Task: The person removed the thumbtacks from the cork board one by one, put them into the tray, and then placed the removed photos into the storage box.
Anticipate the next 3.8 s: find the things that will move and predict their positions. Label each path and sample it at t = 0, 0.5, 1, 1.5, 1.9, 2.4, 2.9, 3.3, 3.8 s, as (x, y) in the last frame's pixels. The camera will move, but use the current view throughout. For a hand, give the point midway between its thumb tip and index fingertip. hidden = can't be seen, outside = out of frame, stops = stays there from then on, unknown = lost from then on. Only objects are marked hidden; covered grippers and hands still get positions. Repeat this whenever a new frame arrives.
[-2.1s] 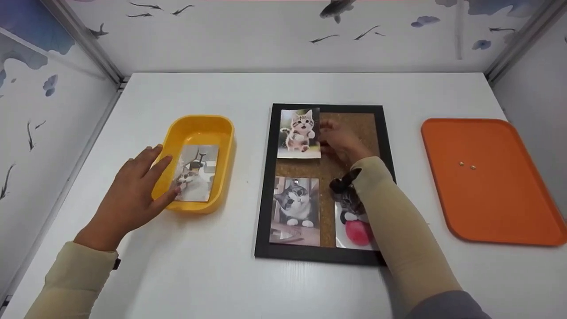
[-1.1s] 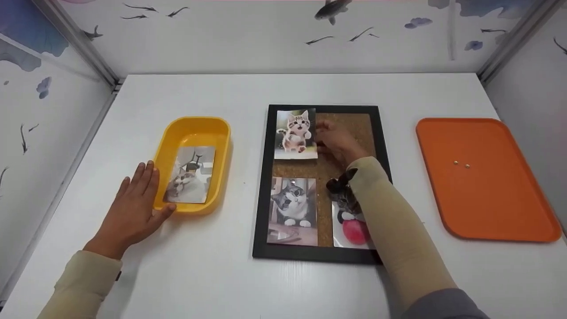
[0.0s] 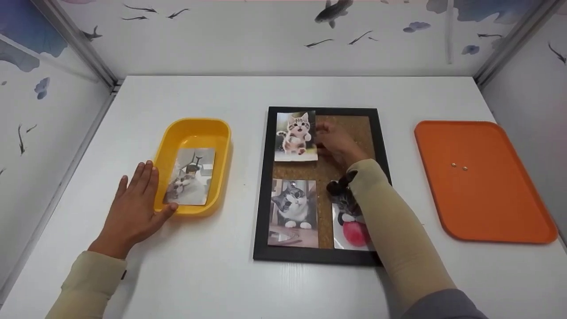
ginger kitten photo: (296, 136) (296, 136) (296, 137) (297, 138) (290, 138) (274, 137) (256, 140) (241, 145) (223, 149)
right hand: (316, 133) (316, 134) (316, 133) (317, 133) (311, 132) (296, 131) (277, 134) (264, 137) (245, 141)

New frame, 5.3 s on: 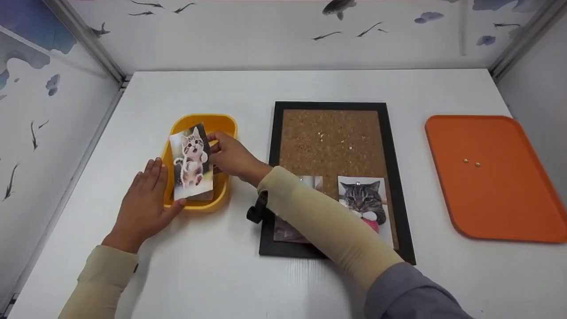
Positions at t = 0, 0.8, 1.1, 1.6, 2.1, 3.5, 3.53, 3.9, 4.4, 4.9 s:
ginger kitten photo: (191, 162) (186, 161) (183, 161) (187, 169) (184, 173) (197, 174) stops
right hand: (210, 152) (204, 152) (201, 153) (197, 160) (195, 161) (223, 168) (224, 168) (243, 164) (273, 168) (307, 165)

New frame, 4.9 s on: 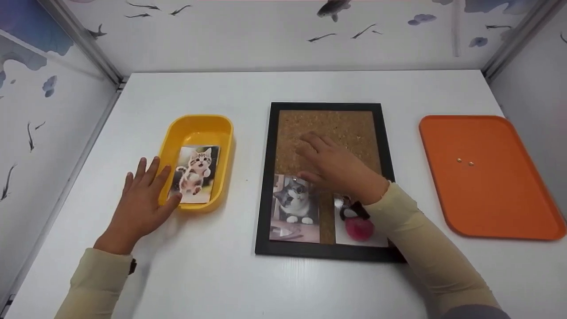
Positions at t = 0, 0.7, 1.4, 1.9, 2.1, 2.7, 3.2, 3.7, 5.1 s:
left hand: (183, 181) (273, 203) (326, 222) (336, 229) (341, 230) unknown
right hand: (301, 164) (338, 164) (362, 170) (369, 178) (369, 180) (369, 184) (358, 192) stops

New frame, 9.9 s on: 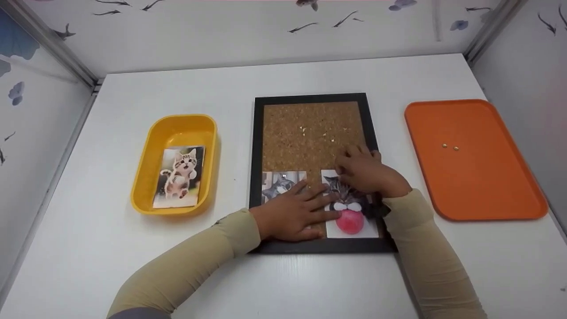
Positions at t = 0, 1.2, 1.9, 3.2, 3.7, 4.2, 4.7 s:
small metal thumbtack: (340, 175) (340, 175) (340, 175) (340, 175) (347, 172) (359, 170) (373, 165)
right hand: (345, 178) (345, 179) (346, 179) (346, 180) (352, 178) (363, 174) (375, 168)

